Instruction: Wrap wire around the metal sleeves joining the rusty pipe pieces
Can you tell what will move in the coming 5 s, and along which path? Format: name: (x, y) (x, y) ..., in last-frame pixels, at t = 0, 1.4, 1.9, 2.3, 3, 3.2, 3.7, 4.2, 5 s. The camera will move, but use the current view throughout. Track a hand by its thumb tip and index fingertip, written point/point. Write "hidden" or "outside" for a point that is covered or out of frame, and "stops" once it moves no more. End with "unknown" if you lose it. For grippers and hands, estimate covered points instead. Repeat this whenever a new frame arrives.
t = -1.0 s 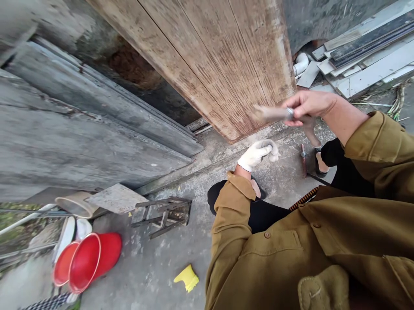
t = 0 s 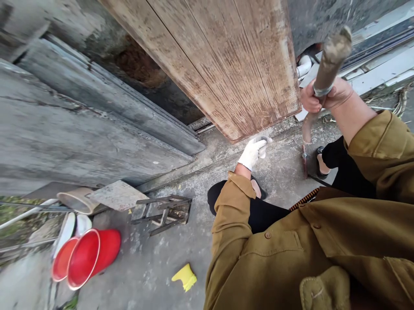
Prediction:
bent rusty pipe with metal sleeve: (318, 93) (279, 130) (282, 128) (299, 138) (284, 106) (284, 106) (288, 116) (287, 117) (288, 111)
thin metal wire: (322, 91) (267, 130) (271, 129) (291, 141) (275, 110) (273, 118) (281, 113) (280, 114) (282, 103)
left hand: (267, 142)/(270, 142) (272, 138)/(272, 139) (275, 143)/(278, 144) (276, 146)/(275, 147) (275, 142)/(271, 129) (265, 136)/(271, 138) (264, 132)/(270, 137) (252, 128)/(262, 130) (239, 141)/(232, 123)
right hand: (296, 87)/(307, 98) (267, 129)/(273, 133) (269, 130)/(276, 135) (298, 148)/(295, 149) (278, 94)/(275, 103) (279, 93)/(276, 101) (284, 100)/(278, 112) (288, 109)/(278, 115) (278, 98)/(279, 109)

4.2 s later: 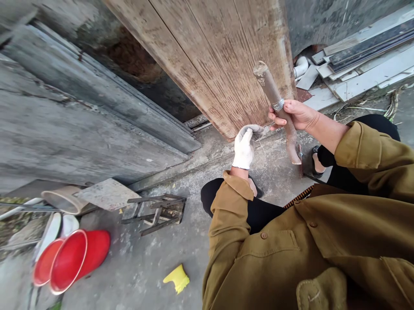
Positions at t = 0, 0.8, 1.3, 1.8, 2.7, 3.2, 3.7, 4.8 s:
bent rusty pipe with metal sleeve: (282, 112) (283, 107) (291, 99) (297, 95) (308, 87) (304, 87) (308, 87) (315, 82)
thin metal wire: (276, 110) (277, 98) (286, 89) (293, 85) (305, 75) (301, 77) (305, 76) (312, 70)
left hand: (248, 124)/(257, 127) (234, 136)/(228, 118) unknown
right hand: (284, 103)/(274, 111) (274, 93)/(274, 105) (285, 78)/(281, 96) (292, 77)/(286, 92) (306, 68)/(291, 78) (304, 74)/(288, 83) (305, 73)/(290, 82) (310, 65)/(300, 76)

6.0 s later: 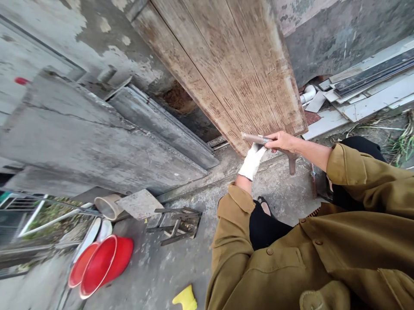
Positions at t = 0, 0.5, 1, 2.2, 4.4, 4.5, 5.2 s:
bent rusty pipe with metal sleeve: (273, 143) (276, 146) (291, 153) (292, 129) (295, 148) (296, 126) (299, 147)
thin metal wire: (262, 142) (267, 146) (283, 158) (284, 132) (288, 151) (287, 128) (292, 149)
left hand: (265, 145)/(264, 138) (269, 152)/(269, 153) (272, 159)/(275, 160) (282, 166)/(283, 169) (272, 159)/(274, 162) (283, 166)/(285, 169) (277, 162)/(278, 165)
right hand: (264, 148)/(263, 147) (268, 145)/(272, 151) (288, 161)/(292, 160) (288, 133)/(290, 136) (291, 155)/(291, 156) (286, 130)/(288, 134) (292, 154)/(292, 155)

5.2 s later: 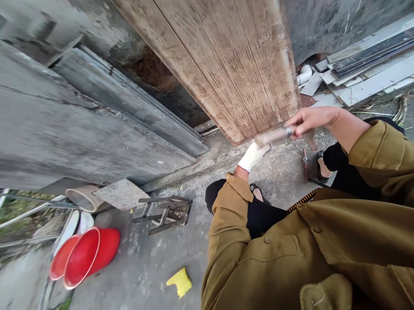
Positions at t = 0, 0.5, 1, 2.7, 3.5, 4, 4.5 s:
bent rusty pipe with metal sleeve: (295, 130) (292, 134) (291, 111) (293, 112) (304, 134) (295, 123) (296, 134)
thin metal wire: (287, 133) (286, 141) (280, 114) (281, 123) (291, 143) (284, 127) (292, 137)
left hand: (271, 147)/(271, 151) (278, 156)/(279, 159) unknown
right hand: (288, 138)/(287, 140) (292, 138)/(293, 137) (280, 117)/(282, 123) (282, 117)/(286, 122) (306, 139)/(305, 138) (287, 132)/(289, 135) (301, 137)/(300, 136)

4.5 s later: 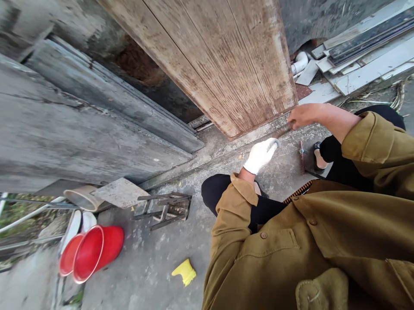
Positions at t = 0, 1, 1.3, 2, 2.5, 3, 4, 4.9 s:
bent rusty pipe with metal sleeve: (290, 127) (295, 149) (285, 99) (286, 120) (289, 142) (287, 94) (283, 104) (283, 99)
thin metal wire: (285, 130) (292, 152) (276, 100) (275, 122) (285, 145) (279, 94) (275, 106) (275, 100)
left hand: (275, 145)/(278, 147) (275, 148)/(276, 151) (267, 142)/(271, 146) (264, 142)/(268, 145) (263, 144)/(268, 146) (272, 146)/(275, 150) unknown
right hand: (295, 129)/(294, 129) (301, 147)/(300, 149) (278, 105)/(275, 111) (279, 128)/(279, 130) (295, 144)/(294, 144) (278, 101)/(282, 105) (277, 112)/(281, 115) (275, 104)/(279, 108)

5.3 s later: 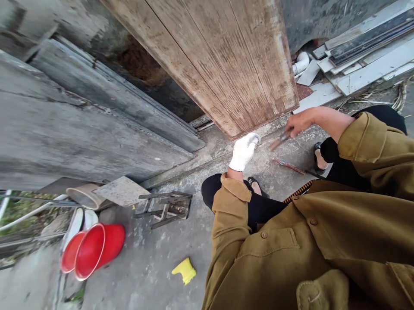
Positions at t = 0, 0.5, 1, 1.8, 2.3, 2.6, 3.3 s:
bent rusty pipe with metal sleeve: (287, 134) (285, 101) (286, 149) (286, 130) (285, 120) (290, 124) (287, 121)
thin metal wire: (282, 138) (277, 103) (282, 153) (282, 136) (274, 124) (284, 130) (278, 126)
left hand: (256, 140)/(261, 141) (268, 145)/(270, 150) (255, 141)/(259, 142) (274, 149)/(277, 152) (276, 162)/(280, 165) (281, 163)/(285, 163) (281, 160)/(284, 162)
right hand: (290, 140)/(290, 138) (279, 110)/(281, 113) (292, 156)/(292, 152) (289, 135)/(290, 134) (280, 129)/(283, 131) (291, 131)/(293, 129) (280, 129)/(285, 129)

